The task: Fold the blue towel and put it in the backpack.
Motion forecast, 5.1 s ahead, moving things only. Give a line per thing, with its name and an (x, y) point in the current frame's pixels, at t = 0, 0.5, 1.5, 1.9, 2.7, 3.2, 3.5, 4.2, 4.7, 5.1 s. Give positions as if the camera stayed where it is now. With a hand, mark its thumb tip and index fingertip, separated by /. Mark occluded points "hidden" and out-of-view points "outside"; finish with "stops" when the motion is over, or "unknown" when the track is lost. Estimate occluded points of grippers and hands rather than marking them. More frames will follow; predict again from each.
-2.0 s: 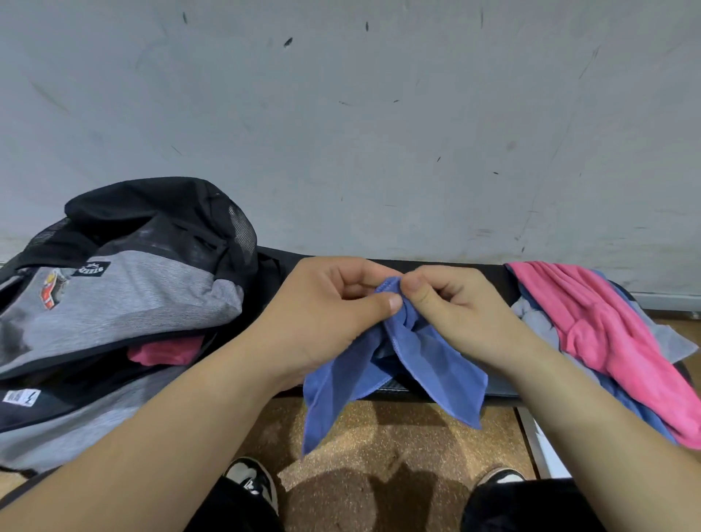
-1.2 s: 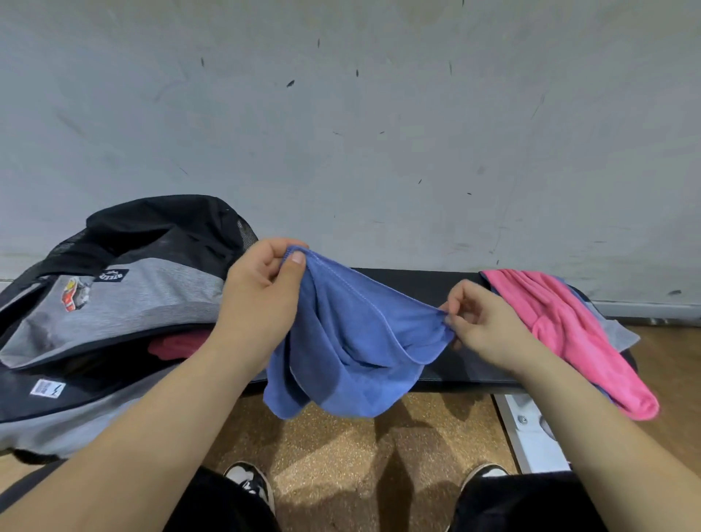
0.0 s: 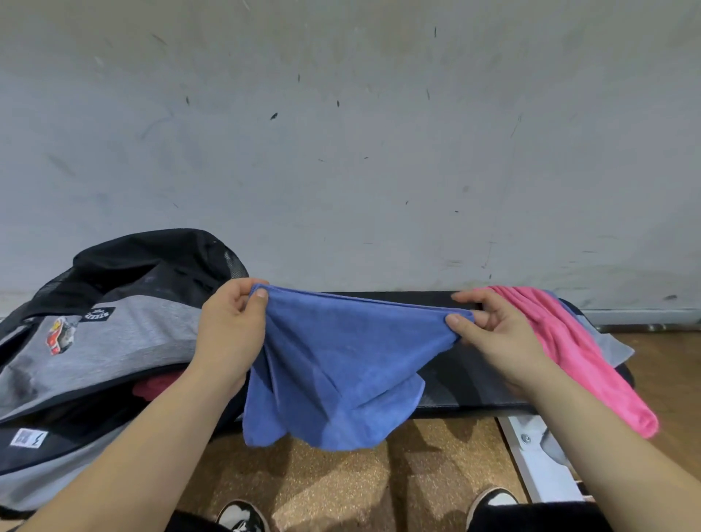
blue towel: (343, 364) (395, 371) (386, 345) (383, 358) (384, 353) (385, 354) (381, 364) (386, 355) (382, 356) (372, 362)
left hand: (259, 288)/(270, 286) (276, 302)/(289, 302) (282, 264)/(288, 268) (292, 284)/(300, 292) (308, 278)/(316, 287) (314, 277)/(313, 271) (314, 319)/(316, 318) (308, 382)/(300, 379) (302, 380)/(288, 375) (320, 334)/(315, 333)
right hand: (448, 319)/(451, 309) (503, 290)/(501, 299) (489, 264)/(484, 284) (469, 277)/(469, 282) (445, 280)/(449, 294) (457, 277)/(459, 273) (410, 312)/(408, 299) (344, 397)/(343, 367) (347, 396)/(343, 366) (379, 322)/(381, 331)

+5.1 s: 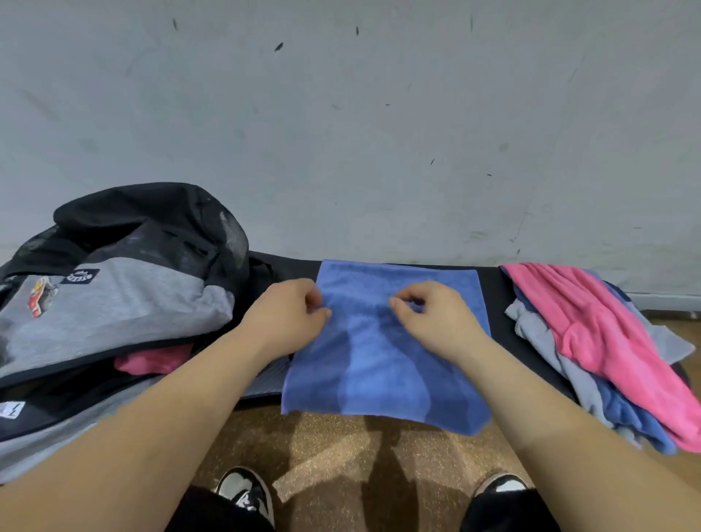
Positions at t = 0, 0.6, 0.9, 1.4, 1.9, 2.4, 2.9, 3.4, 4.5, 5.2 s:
blue towel: (383, 346) (398, 348) (396, 343) (401, 332) (388, 321) (368, 382) (368, 371) (373, 336) (387, 338) (391, 323)
left hand: (325, 310)/(320, 309) (339, 277)/(331, 281) (342, 279)/(340, 277) (346, 242)/(349, 251) (281, 206)/(277, 243) (378, 271)/(397, 287) (382, 266)/(385, 287) (368, 247)/(379, 261) (352, 254)/(359, 254) (351, 278)/(357, 274)
right hand: (393, 301)/(395, 310) (461, 272)/(472, 284) (466, 260)/(474, 269) (501, 253)/(501, 271) (510, 229)/(510, 248) (399, 270)/(385, 271) (386, 249)/(369, 283) (422, 291)/(409, 263) (441, 257)/(445, 256) (443, 296)/(444, 291)

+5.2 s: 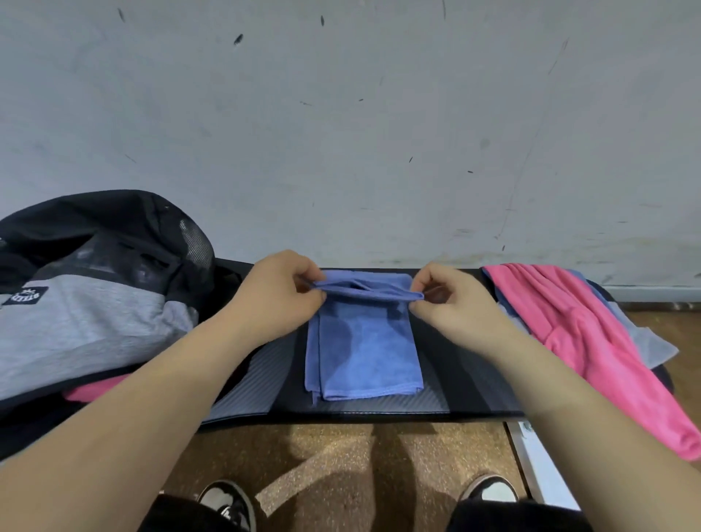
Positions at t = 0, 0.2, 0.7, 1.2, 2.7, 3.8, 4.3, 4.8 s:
blue towel: (364, 335) (364, 346) (364, 345) (367, 349) (371, 358) outside outside outside
black and gray backpack: (88, 324) (88, 324) (88, 324) (88, 324) (88, 324) (88, 324) (125, 332) (131, 339)
left hand: (317, 290)/(324, 285) (317, 359)/(327, 354) (321, 302)/(317, 284) (332, 326)/(337, 299) (352, 364)/(362, 327) outside outside outside
right hand: (416, 307)/(417, 302) (422, 365)/(419, 353) (396, 309)/(403, 297) (399, 319)/(399, 308) (363, 385)/(360, 342) (55, 373)/(54, 343) outside outside/(17, 254)

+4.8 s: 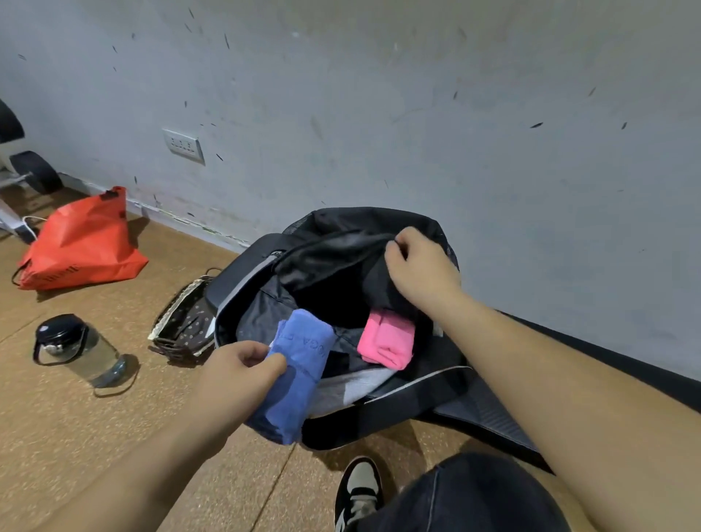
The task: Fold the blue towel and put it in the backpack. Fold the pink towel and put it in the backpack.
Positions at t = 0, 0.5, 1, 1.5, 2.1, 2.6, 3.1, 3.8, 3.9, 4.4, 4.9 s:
blue towel: (296, 373) (349, 331) (343, 347) stops
pink towel: outside outside outside outside outside outside outside outside outside (692, 426) outside
black and gray backpack: (340, 318) (333, 321) (339, 314) (320, 295) stops
left hand: (279, 363)/(285, 372) (344, 325)/(333, 315) (317, 324)/(322, 322) (506, 330)/(517, 329) outside outside outside (601, 383)/(610, 348) (583, 402)/(584, 366) (561, 358)/(572, 362) (596, 389)/(618, 393)
right hand: (393, 242)/(395, 252) (403, 235)/(411, 235) (366, 307)/(368, 310) (499, 345)/(489, 333) outside outside outside (640, 409)/(635, 373) (630, 406)/(623, 367) (605, 415)/(609, 418) (595, 400)/(585, 395)

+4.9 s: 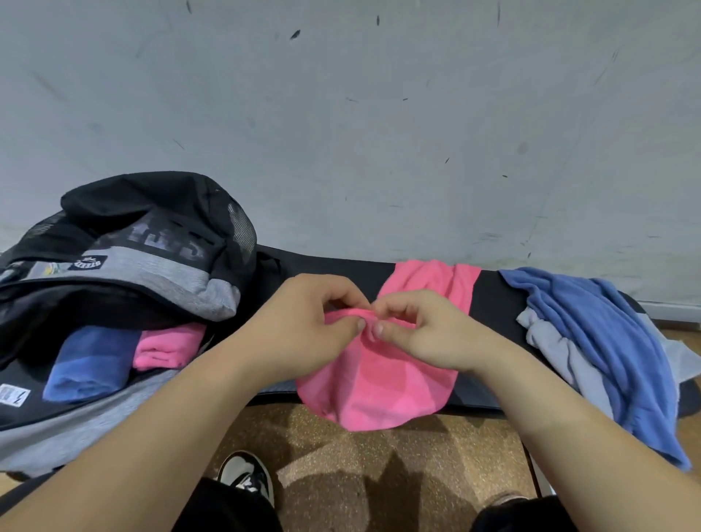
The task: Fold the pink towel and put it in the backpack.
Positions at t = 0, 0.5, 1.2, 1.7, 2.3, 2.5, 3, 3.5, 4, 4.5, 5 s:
pink towel: (383, 362) (329, 344) (368, 365) (389, 387) (383, 385) (390, 377) (420, 408) (397, 398) (389, 402) (384, 407) (378, 409)
left hand: (355, 320)/(371, 317) (244, 260)/(258, 253) (370, 317)/(375, 313) (325, 342)/(323, 348) (327, 331)/(330, 335) (325, 304)/(318, 318) (387, 356)/(386, 316) (401, 329)/(395, 312) (383, 319)/(383, 295) (390, 313)/(394, 308) (376, 311)/(382, 316)
right hand: (373, 328)/(361, 327) (376, 307)/(405, 331) (386, 309)/(401, 300) (388, 374)/(414, 374) (420, 308)/(429, 313) (473, 286)/(483, 296) (462, 321)/(458, 321) (419, 303)/(407, 305) (395, 307)/(388, 302) (402, 308)/(378, 327) (394, 379)/(403, 364)

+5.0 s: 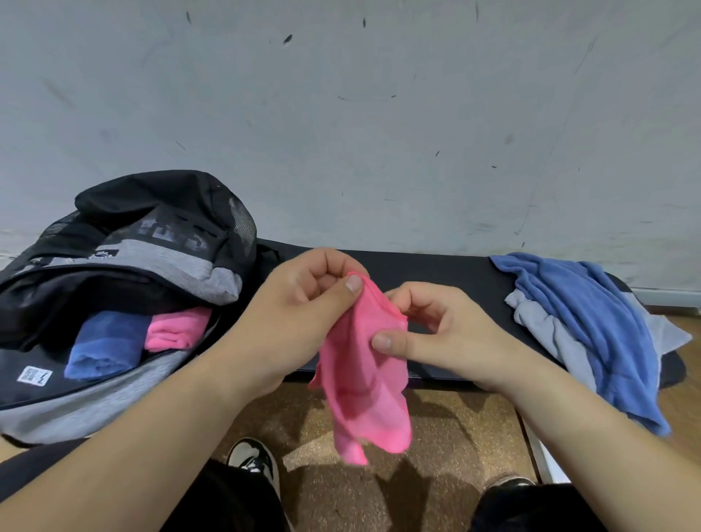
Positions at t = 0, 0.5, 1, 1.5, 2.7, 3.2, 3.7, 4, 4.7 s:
pink towel: (365, 367) (348, 368) (363, 349) (430, 335) (392, 358) (385, 356) (402, 336) (421, 332) (409, 330)
left hand: (360, 280)/(365, 284) (295, 255)/(306, 253) (285, 257)/(293, 259) (308, 267)/(324, 270) (398, 280)/(396, 282) (390, 287)/(377, 278) (373, 271)/(368, 261) (362, 269)/(366, 263) (371, 245)/(381, 241)
right hand: (378, 340)/(388, 329) (423, 368)/(448, 360) (460, 330)/(478, 325) (536, 268)/(539, 278) (406, 278)/(399, 281) (426, 250)/(384, 281) (432, 280)/(412, 269) (475, 271)/(449, 268) (448, 242)/(450, 243)

